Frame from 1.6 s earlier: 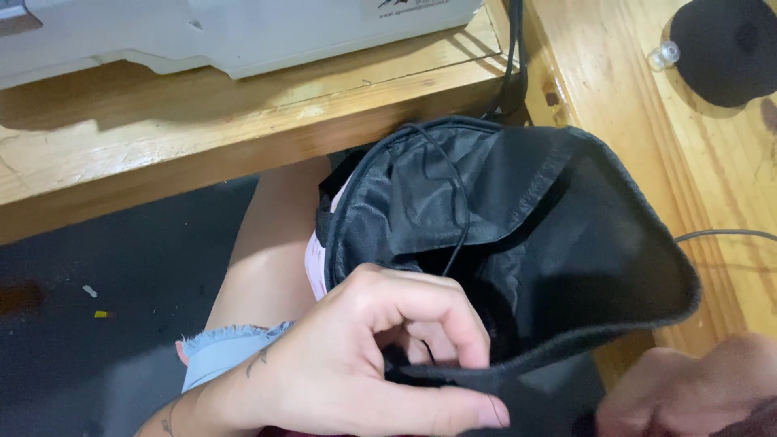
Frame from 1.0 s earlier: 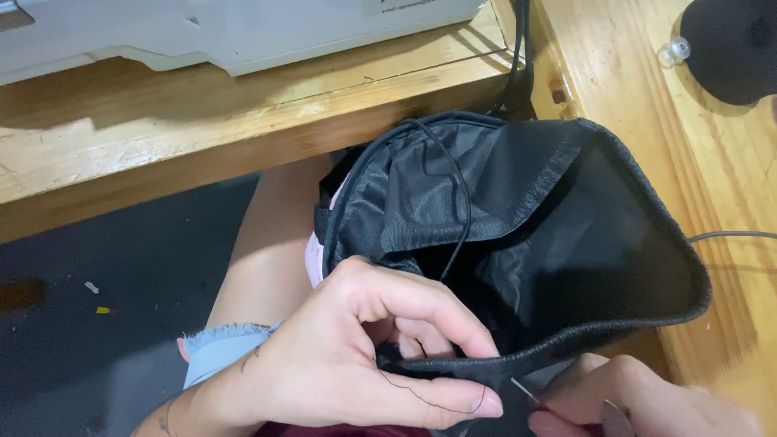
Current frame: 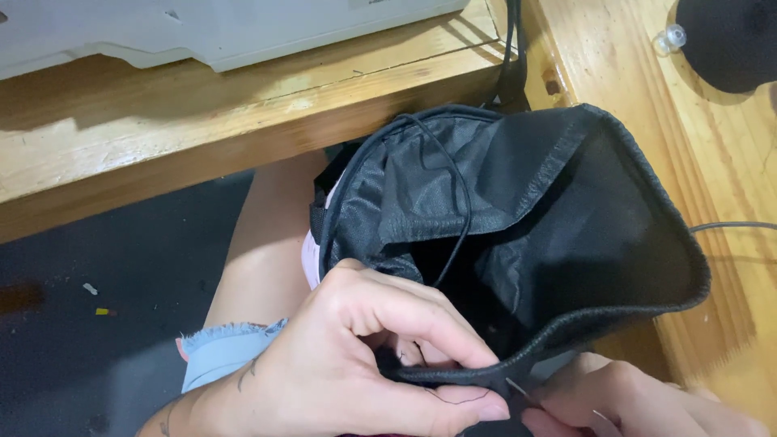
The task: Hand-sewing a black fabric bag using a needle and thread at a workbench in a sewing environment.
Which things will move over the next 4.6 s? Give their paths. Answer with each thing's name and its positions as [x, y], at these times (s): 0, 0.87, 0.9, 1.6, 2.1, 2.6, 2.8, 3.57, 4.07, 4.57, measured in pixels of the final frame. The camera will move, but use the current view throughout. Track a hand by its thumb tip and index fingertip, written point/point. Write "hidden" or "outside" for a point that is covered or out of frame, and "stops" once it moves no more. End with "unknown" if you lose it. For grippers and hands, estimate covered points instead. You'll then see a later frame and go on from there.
small metal scissors: [577, 414] [569, 413] [569, 413] [657, 415] [608, 415] [586, 412] [585, 411] [582, 415] [595, 402] [686, 426]
left hand: [497, 406]/[498, 384] [499, 409]/[502, 383] [498, 409]/[501, 382] [493, 410]/[497, 390] [468, 382]/[493, 348] [474, 389]/[494, 353] [477, 391]/[491, 358] [480, 393]/[496, 359] [484, 398]/[498, 369] [465, 350]/[485, 336]
right hand: [528, 406]/[543, 426] [527, 395]/[553, 434] [525, 399]/[546, 433] [603, 435]/[592, 426] [545, 407]/[560, 416] [519, 383]/[554, 413] [521, 377]/[552, 412] [518, 366]/[547, 412] [540, 412]/[538, 418] [599, 425]/[609, 425]

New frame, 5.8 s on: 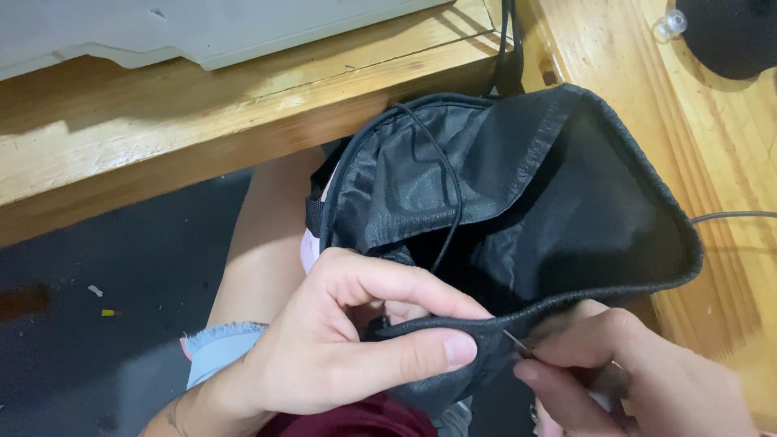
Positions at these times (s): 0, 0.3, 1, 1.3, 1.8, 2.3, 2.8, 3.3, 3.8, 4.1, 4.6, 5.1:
black fabric bag: [500, 228] [500, 229] [499, 226] [500, 228] [501, 230] [512, 229] [501, 224] [491, 225] [491, 233] [488, 229] [490, 231] [483, 238]
small metal scissors: [595, 388] [595, 388] [595, 387] [592, 390] [590, 393] [594, 385] [591, 380] [583, 386] [603, 411] [632, 410] [670, 382] hidden
left hand: [464, 349]/[495, 326] [463, 345]/[490, 322] [460, 344]/[488, 319] [460, 343]/[485, 318] [467, 349]/[489, 326] [500, 393]/[507, 346] [500, 370]/[494, 345] [494, 373]/[488, 353] [492, 349]/[488, 340] [507, 382]/[496, 367] [501, 357]/[494, 345] [467, 309]/[472, 304]
right hand: [524, 371]/[547, 374] [519, 364]/[545, 375] [522, 371]/[535, 362] [521, 370]/[543, 363] [521, 369]/[531, 353] [570, 399]/[551, 397] [563, 395]/[558, 393] [558, 424]/[548, 414] outside outside/[624, 432] outside [750, 407]/[776, 434]

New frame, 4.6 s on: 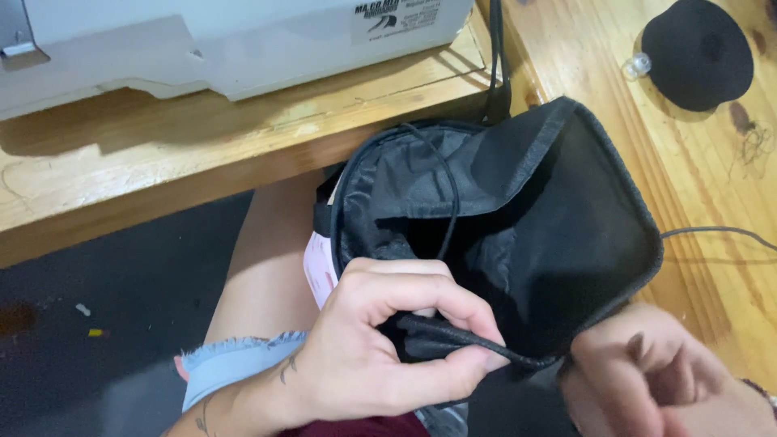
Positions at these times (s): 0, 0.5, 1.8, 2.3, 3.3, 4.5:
black fabric bag: [488, 243] [482, 249] [480, 242] [469, 228] [503, 232] [505, 229]
small metal scissors: [643, 370] hidden [639, 371] [663, 346] [613, 374] [617, 369]
left hand: [500, 353]/[494, 341] [469, 312]/[474, 307] [512, 328]/[531, 326] [669, 383]/[598, 297] [512, 305]/[530, 311] [517, 306]/[536, 310]
right hand: [653, 423]/[645, 432] [707, 387]/[734, 415] [594, 364]/[583, 357] [609, 337]/[591, 351] [542, 335]/[573, 363] [536, 327]/[570, 367]

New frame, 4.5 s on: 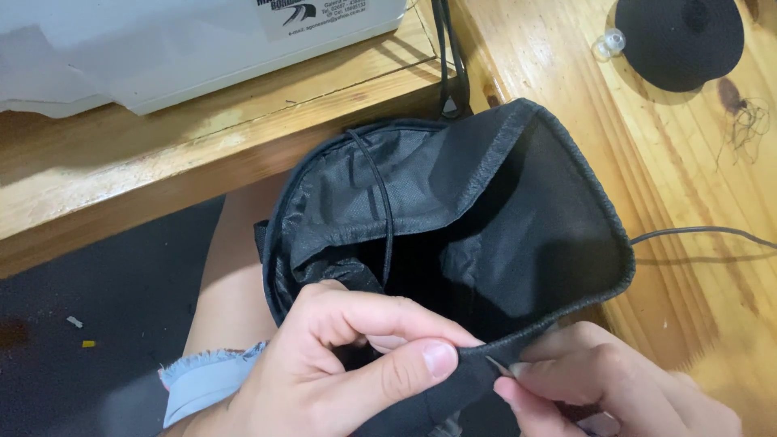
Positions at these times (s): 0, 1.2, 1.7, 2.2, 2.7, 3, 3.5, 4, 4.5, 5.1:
black fabric bag: [443, 255] [444, 276] [445, 288] [453, 293] [456, 289] [454, 296] [470, 308] [465, 301] [484, 307] [469, 282]
small metal scissors: [577, 412] [601, 374] [652, 413] outside outside outside outside outside outside outside
left hand: [450, 353]/[480, 349] [447, 395]/[496, 376] outside outside outside outside outside outside outside/[523, 420] outside
right hand: [489, 360]/[525, 407] [541, 356]/[516, 337] [569, 385]/[548, 345] [540, 415]/[523, 406] [546, 420]/[530, 416] outside [534, 406]/[555, 409] outside outside outside

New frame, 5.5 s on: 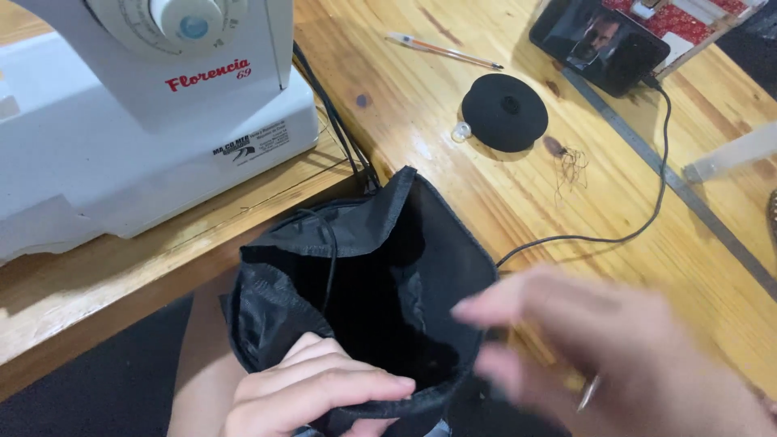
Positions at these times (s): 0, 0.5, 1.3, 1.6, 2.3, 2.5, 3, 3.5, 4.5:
black fabric bag: [362, 297] [369, 297] [370, 298] [365, 317] [300, 335] [305, 323] [333, 308] [357, 294] [352, 289]
small metal scissors: [589, 391] [558, 400] [572, 317] [568, 360] [558, 359] [540, 343] hidden hidden [434, 422]
left hand: [404, 406]/[414, 384] [413, 389]/[423, 362] [451, 322]/[461, 354] [436, 412]/[429, 360] outside [296, 412]/[248, 432] [306, 399]/[281, 429] [304, 403]/[355, 396] [316, 425]/[362, 429]
right hand: [490, 352]/[475, 317] [438, 392]/[431, 381] [481, 333]/[472, 312] [455, 376]/[457, 357] outside/[453, 433] [430, 404]/[461, 432] [467, 377]/[462, 367] [463, 417]/[475, 407] [443, 409]/[465, 409]

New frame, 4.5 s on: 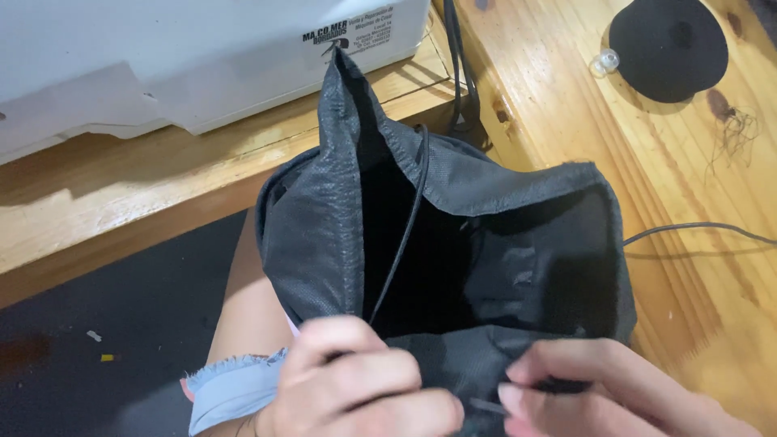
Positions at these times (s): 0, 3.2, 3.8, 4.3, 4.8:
black fabric bag: [443, 249] [429, 258] [428, 250] [455, 261] [428, 228]
small metal scissors: [510, 413] [575, 415] [635, 403] hidden hidden
left hand: [413, 419]/[453, 423] [498, 403]/[506, 393] [506, 397]/[505, 369] outside/[532, 398] [433, 321]/[463, 302]
right hand: [522, 402]/[551, 409] [524, 417]/[542, 418] [549, 413]/[550, 368] [519, 423]/[541, 435] [656, 387]/[679, 397]

